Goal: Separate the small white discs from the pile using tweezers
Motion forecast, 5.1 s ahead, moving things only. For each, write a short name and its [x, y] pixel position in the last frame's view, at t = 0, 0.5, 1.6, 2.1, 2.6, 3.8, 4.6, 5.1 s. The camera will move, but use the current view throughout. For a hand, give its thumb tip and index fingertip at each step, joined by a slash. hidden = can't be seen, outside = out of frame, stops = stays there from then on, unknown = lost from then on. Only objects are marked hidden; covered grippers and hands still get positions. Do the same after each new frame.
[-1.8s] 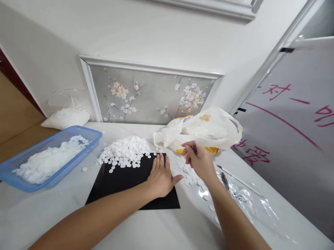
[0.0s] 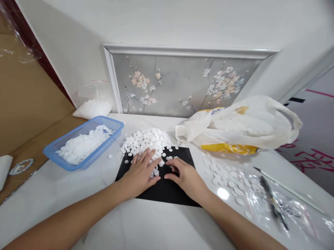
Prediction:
small metal snips (tweezers): [175, 168] [185, 160] [180, 172] [181, 175] [182, 171] [203, 185] [191, 168] [170, 173]
left hand: [157, 175]/[162, 160] [141, 159]/[137, 141] [154, 190]/[164, 166] [153, 175]/[157, 170] [156, 182]/[166, 178] [168, 182]/[165, 179] [163, 169]/[163, 174] [163, 171]/[162, 172]
right hand: [166, 173]/[166, 167] [178, 161]/[178, 158] [172, 176]/[174, 176] [172, 175]/[172, 179] [175, 172]/[175, 175] [198, 187]/[185, 189] [184, 166]/[183, 171] [174, 174]/[166, 162]

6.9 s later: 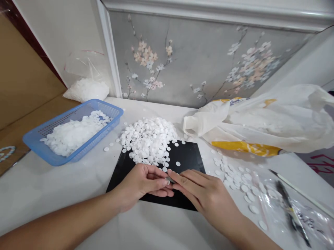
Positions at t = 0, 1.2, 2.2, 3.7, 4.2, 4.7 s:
small metal snips (tweezers): [173, 181] [195, 165] [182, 172] [183, 177] [176, 168] [180, 169]
left hand: [171, 180]/[171, 180] [157, 158]/[155, 162] [161, 173]/[161, 182] [155, 167]/[158, 169] [159, 173]/[159, 174] [164, 174]/[163, 178]
right hand: [177, 184]/[168, 174] [188, 163]/[187, 170] [177, 173]/[178, 177] [176, 177]/[181, 181] [172, 169]/[173, 173] [174, 169]/[173, 171]

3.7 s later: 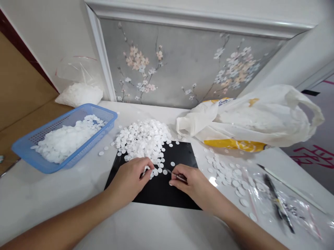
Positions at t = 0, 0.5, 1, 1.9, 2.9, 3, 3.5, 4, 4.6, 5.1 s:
small metal snips (tweezers): [178, 177] [171, 169] [175, 170] [186, 170] [169, 173] [169, 172] [165, 175] [164, 176] [164, 176] [167, 174]
left hand: [151, 170]/[153, 171] [155, 175]/[155, 176] [159, 176]/[158, 179] [161, 173]/[164, 169] [161, 172]/[161, 173] [161, 172]/[162, 173] [163, 174]/[161, 176] stops
right hand: [172, 178]/[176, 182] [167, 171]/[168, 174] [169, 171]/[169, 173] [179, 166]/[178, 171] [171, 174]/[161, 168] [171, 174]/[162, 165] [171, 178]/[161, 167] [170, 179]/[161, 167] [170, 180]/[161, 169] [172, 178]/[164, 167]

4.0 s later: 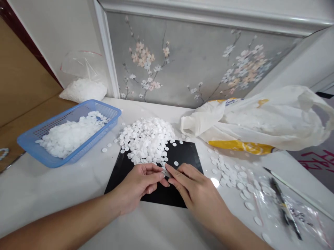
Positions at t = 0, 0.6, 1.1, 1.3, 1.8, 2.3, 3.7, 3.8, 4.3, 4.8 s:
small metal snips (tweezers): [168, 174] [168, 175] [171, 173] [168, 175] [168, 175] [177, 189] [184, 161] [186, 157] [176, 169] [179, 162]
left hand: [166, 174]/[165, 176] [166, 175]/[165, 177] [166, 175]/[166, 175] [167, 174]/[165, 174] [166, 176]/[166, 175] [165, 174]/[169, 172] [148, 175]/[149, 176] [150, 172]/[149, 175] [153, 169]/[156, 169] [155, 168]/[156, 170]
right hand: [174, 177]/[165, 166] [174, 178]/[164, 167] [176, 177]/[168, 166] [175, 179]/[165, 169] [174, 179]/[165, 170] [172, 179]/[167, 168] [171, 159]/[179, 166] [171, 159]/[175, 164] [167, 169]/[166, 172] [167, 167]/[169, 168]

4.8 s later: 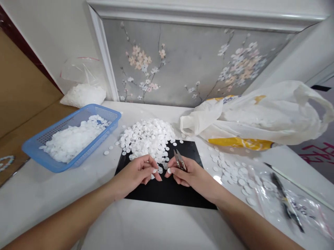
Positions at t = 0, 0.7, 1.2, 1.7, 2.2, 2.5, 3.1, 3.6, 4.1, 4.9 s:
small metal snips (tweezers): [180, 161] [175, 165] [177, 163] [180, 154] [175, 155] [174, 158] [174, 155] [170, 165] [164, 170] [170, 162]
left hand: [157, 168]/[157, 171] [154, 167]/[154, 171] [157, 167]/[157, 174] [155, 160]/[149, 168] [151, 164]/[155, 167] [153, 166]/[155, 169] [151, 170]/[151, 174] [152, 171]/[152, 171] [150, 163]/[149, 168] [159, 165]/[154, 170]
right hand: [168, 167]/[170, 168] [168, 165]/[168, 169] [169, 162]/[170, 165] [170, 162]/[170, 161] [165, 160]/[169, 165] [166, 166]/[164, 167] [164, 161]/[169, 165] [162, 172]/[168, 175] [156, 173]/[159, 175] [156, 166]/[161, 169]

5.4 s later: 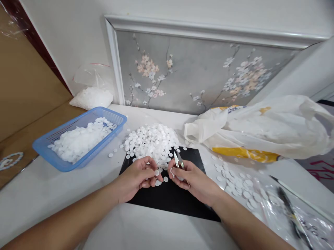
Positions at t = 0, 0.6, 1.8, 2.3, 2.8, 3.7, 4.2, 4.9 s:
small metal snips (tweezers): [178, 162] [177, 172] [175, 168] [175, 173] [178, 167] [170, 170] [167, 169] [162, 180]
left hand: [159, 174]/[156, 171] [164, 169]/[161, 180] [165, 169]/[158, 179] [154, 164]/[150, 167] [159, 186]/[157, 182] [151, 165]/[154, 165] [148, 179]/[148, 178] [148, 178]/[152, 179]
right hand: [169, 170]/[171, 172] [163, 176]/[164, 180] [161, 174]/[169, 179] [167, 179]/[168, 179] [170, 176]/[172, 175] [162, 182]/[161, 181] [161, 177]/[159, 178] [156, 180]/[156, 185]

